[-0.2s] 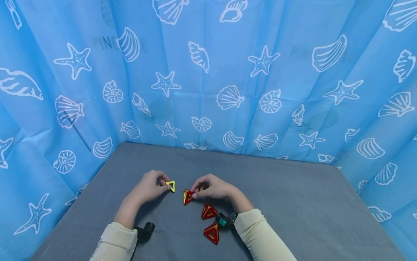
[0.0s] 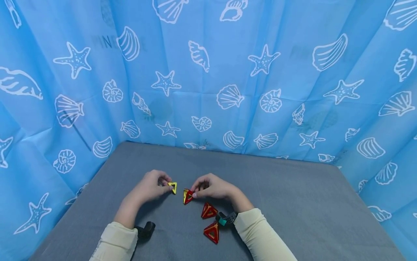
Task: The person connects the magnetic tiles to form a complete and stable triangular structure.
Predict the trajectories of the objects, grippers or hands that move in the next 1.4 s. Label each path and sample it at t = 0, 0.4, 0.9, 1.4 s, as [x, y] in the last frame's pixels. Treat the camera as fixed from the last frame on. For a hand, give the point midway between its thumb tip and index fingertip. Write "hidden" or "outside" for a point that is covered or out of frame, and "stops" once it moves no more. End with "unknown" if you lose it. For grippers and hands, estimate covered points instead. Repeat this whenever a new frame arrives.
yellow triangular magnetic tile: [173, 187] [179, 193] [184, 194] [185, 193]
left hand: [176, 187] [182, 193] [186, 193] [190, 192]

